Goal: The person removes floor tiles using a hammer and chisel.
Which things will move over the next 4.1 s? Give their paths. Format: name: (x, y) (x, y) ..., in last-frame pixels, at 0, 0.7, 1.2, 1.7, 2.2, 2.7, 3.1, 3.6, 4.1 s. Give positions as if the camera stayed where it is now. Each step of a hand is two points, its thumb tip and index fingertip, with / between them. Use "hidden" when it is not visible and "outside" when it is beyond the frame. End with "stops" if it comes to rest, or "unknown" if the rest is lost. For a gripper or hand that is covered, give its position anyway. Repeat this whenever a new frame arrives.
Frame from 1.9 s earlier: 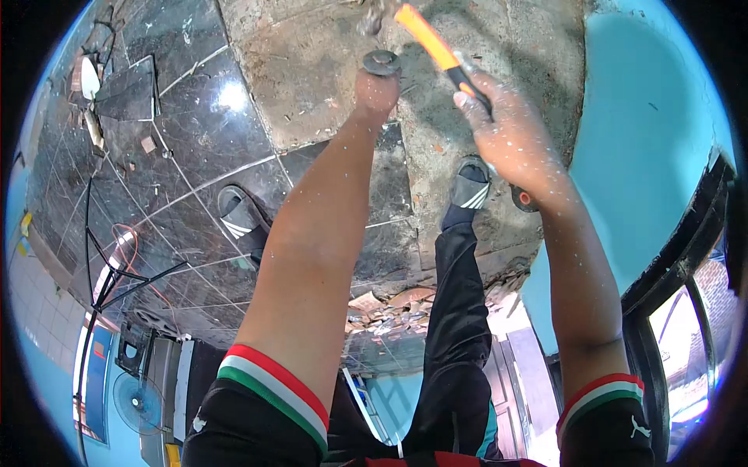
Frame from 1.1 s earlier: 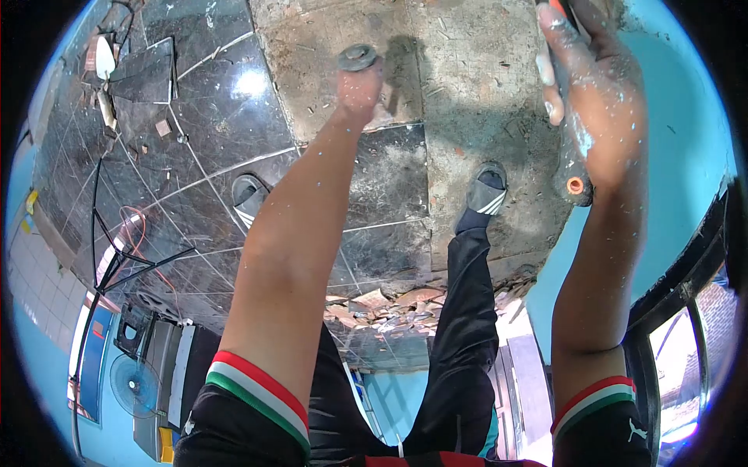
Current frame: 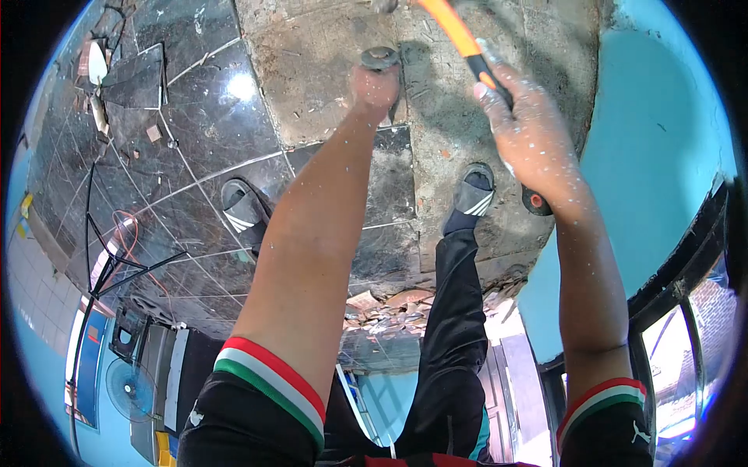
claw hammer with orange and black handle: (470, 54) (442, 67) (440, 58) (465, 50) (466, 24) (459, 54) (491, 65) (486, 104) (474, 98)
chisel with round hand guard: (379, 64) (376, 67) (379, 66) (379, 66) (374, 68) (388, 111) (400, 128) (399, 185) (384, 245)
large dark floor tile: (383, 167) (383, 167) (383, 167) (383, 167) (383, 167) (390, 176) (379, 189) (324, 207) (316, 218)
left hand: (398, 64)/(392, 61) (396, 66)/(391, 61) (400, 68)/(394, 65) (399, 63)/(393, 58) (392, 67)/(387, 66) (398, 116)/(388, 117) (410, 129)/(399, 132) (418, 192)/(406, 187) (402, 266)/(405, 242)
right hand: (484, 93)/(488, 61) (462, 95)/(460, 72) (456, 76)/(461, 61) (481, 69)/(482, 52) (479, 43)/(480, 32) (481, 84)/(479, 70) (491, 97)/(498, 74) (486, 142)/(500, 128) (403, 220)/(407, 208)

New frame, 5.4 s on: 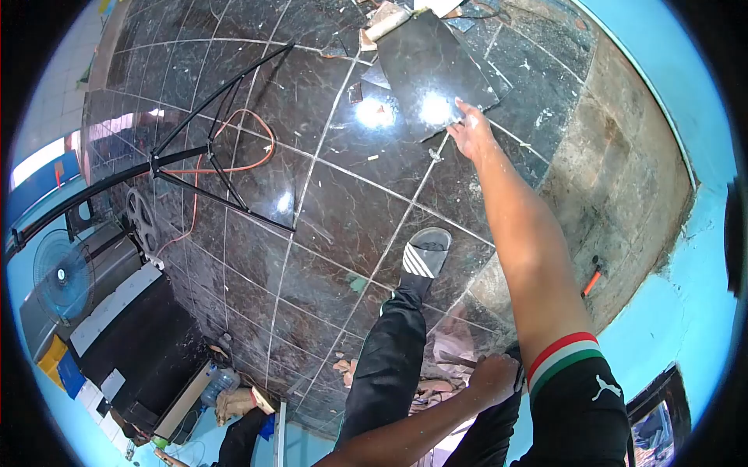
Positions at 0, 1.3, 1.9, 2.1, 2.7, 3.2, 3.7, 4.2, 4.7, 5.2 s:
claw hammer with orange and black handle: (591, 281) (588, 297) (572, 327) (570, 329) (563, 330) (591, 326) (555, 349) (548, 351) (563, 320) (558, 309)
chisel with round hand guard: (491, 369) (512, 296) (519, 283) (519, 285) (510, 285) (518, 287) (514, 290) (515, 289) (509, 289) (516, 307)
large dark floor tile: (432, 72) (464, 97) stops
long dark tile piece: hidden (519, 327) (519, 327) (519, 327) (519, 327) (519, 327) (519, 327) (519, 327) (514, 329) (489, 320)
left hand: (515, 374)/(509, 373) (525, 294)/(519, 291) (526, 292)/(526, 284) (527, 296)/(523, 286) (518, 295)/(514, 286) (526, 297)/(520, 289) (523, 298)/(518, 290) (523, 297)/(519, 291) (516, 296)/(513, 291) (527, 308)/(522, 305)
right hand: (457, 101)/(453, 100) (574, 305)/(573, 305) (557, 344)/(559, 340) (555, 347)/(559, 339) (552, 349)/(555, 343) (580, 338)/(578, 338) (540, 362)/(537, 364) (535, 365)/(531, 367) (550, 329)/(550, 332) (504, 330)/(503, 323)

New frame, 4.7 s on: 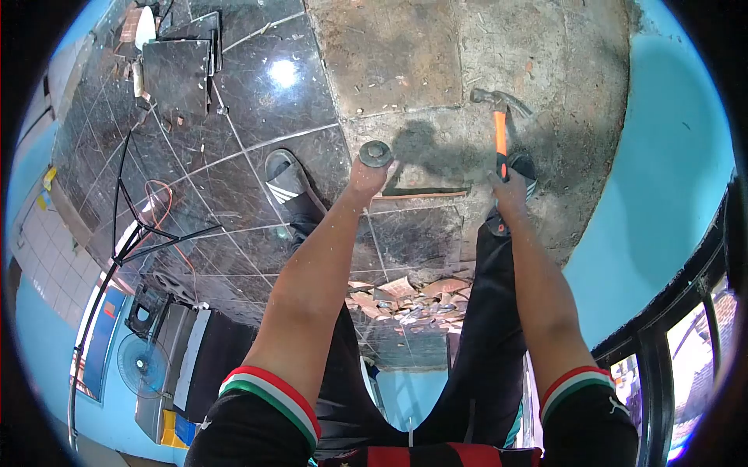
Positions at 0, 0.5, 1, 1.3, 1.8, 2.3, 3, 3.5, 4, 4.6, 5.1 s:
claw hammer with orange and black handle: (501, 152) (482, 141) (482, 141) (482, 141) (482, 141) (482, 141) (482, 141) (482, 141) (492, 157) (488, 245) (452, 293)
chisel with round hand guard: (375, 158) (374, 177) (379, 279) (409, 287) (403, 317) (388, 316) (373, 309) (383, 318) (461, 314) (371, 257) (365, 190)
long dark tile piece: (418, 198) (414, 197) (417, 189) (253, 96) (175, 90) (175, 90) (175, 90) (175, 90) (175, 90) (175, 90) hidden
small dark tile shard: hidden hidden (364, 190) (364, 190) (364, 190) (366, 189) (286, 90) hidden hidden hidden hidden
left hand: (393, 158)/(387, 156) (391, 169)/(387, 168) (394, 282)/(391, 279) (413, 285)/(410, 285) (423, 325)/(416, 328) (430, 332)/(436, 317) (395, 321)/(391, 319) (387, 322)/(387, 317) (469, 319)/(465, 308) (386, 249)/(383, 249) (381, 183)/(377, 186)
right hand: (489, 173)/(497, 176) (444, 200)/(442, 192) (451, 225)/(455, 217) (273, 116)/(279, 114) (318, 141)/(322, 134) (360, 197)/(366, 185) (271, 101)/(282, 90) (485, 241)/(491, 238) (483, 179)/(493, 178) (476, 253)/(479, 251) (447, 310)/(452, 310)

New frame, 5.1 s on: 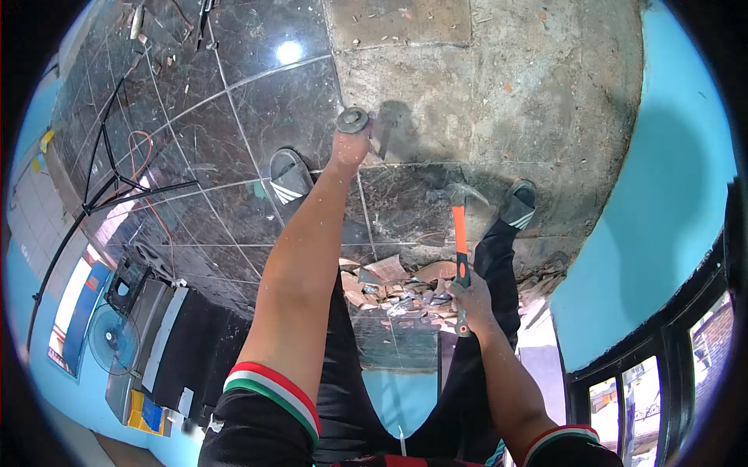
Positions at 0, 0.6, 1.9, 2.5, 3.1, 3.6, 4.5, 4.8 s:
claw hammer with orange and black handle: (460, 248) (274, 188) (216, 205) (245, 197) (273, 235) (351, 263) (402, 156) (364, 143)
chisel with round hand guard: (354, 125) (351, 125) (355, 129) (354, 130) (358, 128) (371, 145) (385, 121) (391, 123)
left hand: (374, 117)/(369, 122) (369, 121)/(370, 120) (373, 130)/(369, 123) (372, 130)/(371, 123) (373, 129)/(371, 117) (387, 143)/(382, 139) (403, 119)/(400, 117) (409, 120)/(404, 118)
right hand: (448, 285)/(455, 286) (429, 223)/(440, 207) (382, 180)/(402, 168) (372, 178)/(390, 170) (400, 204)/(416, 203) (457, 229)/(468, 231) (443, 161)/(453, 161) (426, 143)/(443, 146)

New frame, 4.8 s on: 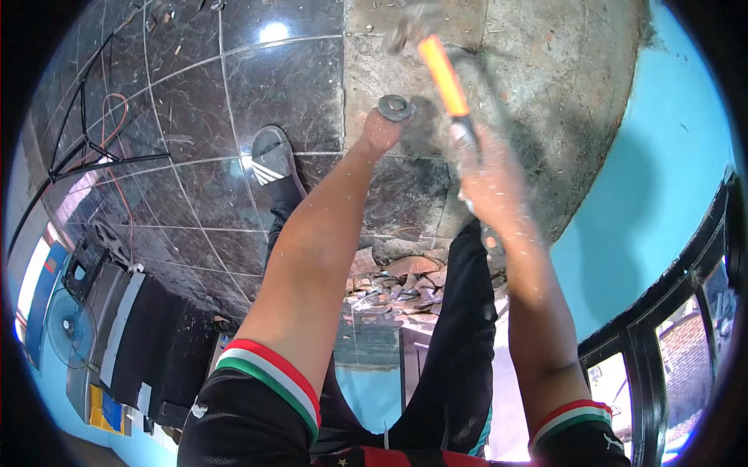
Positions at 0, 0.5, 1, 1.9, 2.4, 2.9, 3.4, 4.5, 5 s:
claw hammer with orange and black handle: (457, 111) (441, 133) (443, 135) (515, 224) (520, 160) (607, 111) (609, 93) (500, 199) (482, 192)
chisel with round hand guard: (394, 111) (397, 111) (396, 110) (442, 113) (448, 115) (446, 115) (447, 117) (347, 173) (394, 289)
bunch of dark tile fragments: hidden hidden hidden hidden hidden hidden hidden (463, 176) (447, 170)
left hand: (414, 111)/(407, 109) (414, 116)/(410, 109) (413, 113)/(408, 107) (463, 116)/(455, 115) (466, 120)/(460, 114) (464, 119)/(458, 114) (466, 119)/(458, 115) (373, 154)/(367, 156) (410, 290)/(408, 282)
right hand: (456, 131)/(464, 137) (445, 149)/(455, 155) (449, 151)/(459, 159) (514, 235)/(509, 247) (525, 185)/(533, 173) (595, 127)/(595, 117) (616, 114)/(601, 106) (488, 210)/(490, 215) (441, 185)/(465, 171)

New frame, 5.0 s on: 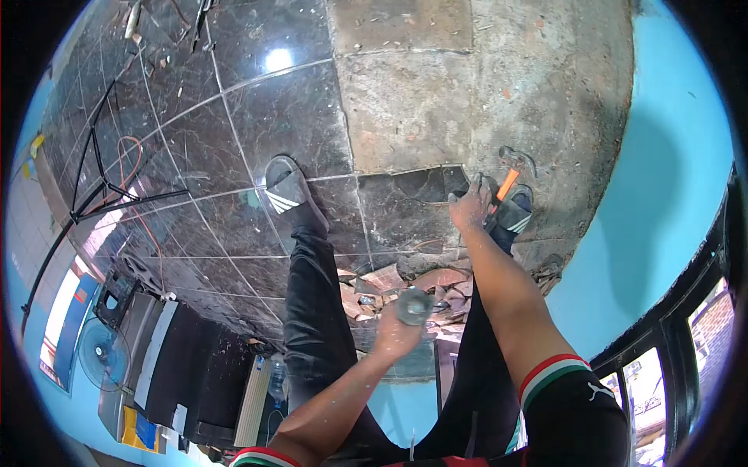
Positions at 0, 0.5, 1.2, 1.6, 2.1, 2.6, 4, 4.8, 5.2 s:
chisel with round hand guard: (411, 308) (427, 304) (414, 299) (393, 294) (388, 293) (396, 290) (420, 302) (411, 305) (378, 305)
bunch of dark tile fragments: (453, 182) (434, 187) (383, 187) (251, 61) hidden hidden hidden (199, 33) (199, 33)
broken tile piece with pale underside: (383, 190) (383, 190) (383, 190) (383, 190) (383, 190) (387, 195) hidden (246, 4) (246, 4)
small dark tile fragment: hidden hidden hidden hidden hidden hidden hidden (443, 209) (421, 205)
left hand: (427, 308)/(425, 300) (437, 304)/(435, 292) (421, 302)/(423, 298) (409, 295)/(408, 295) (400, 293)/(400, 294) (405, 295)/(404, 294) (427, 306)/(422, 305) (416, 308)/(413, 303) (385, 310)/(390, 306)
right hand: (455, 196)/(478, 178) (450, 197)/(459, 196) (413, 200)/(424, 190) (253, 76)/(264, 72) (339, 134)/(346, 114) (384, 205)/(390, 191) (478, 198)/(496, 193) (424, 208)/(441, 206) (415, 203)/(433, 203)

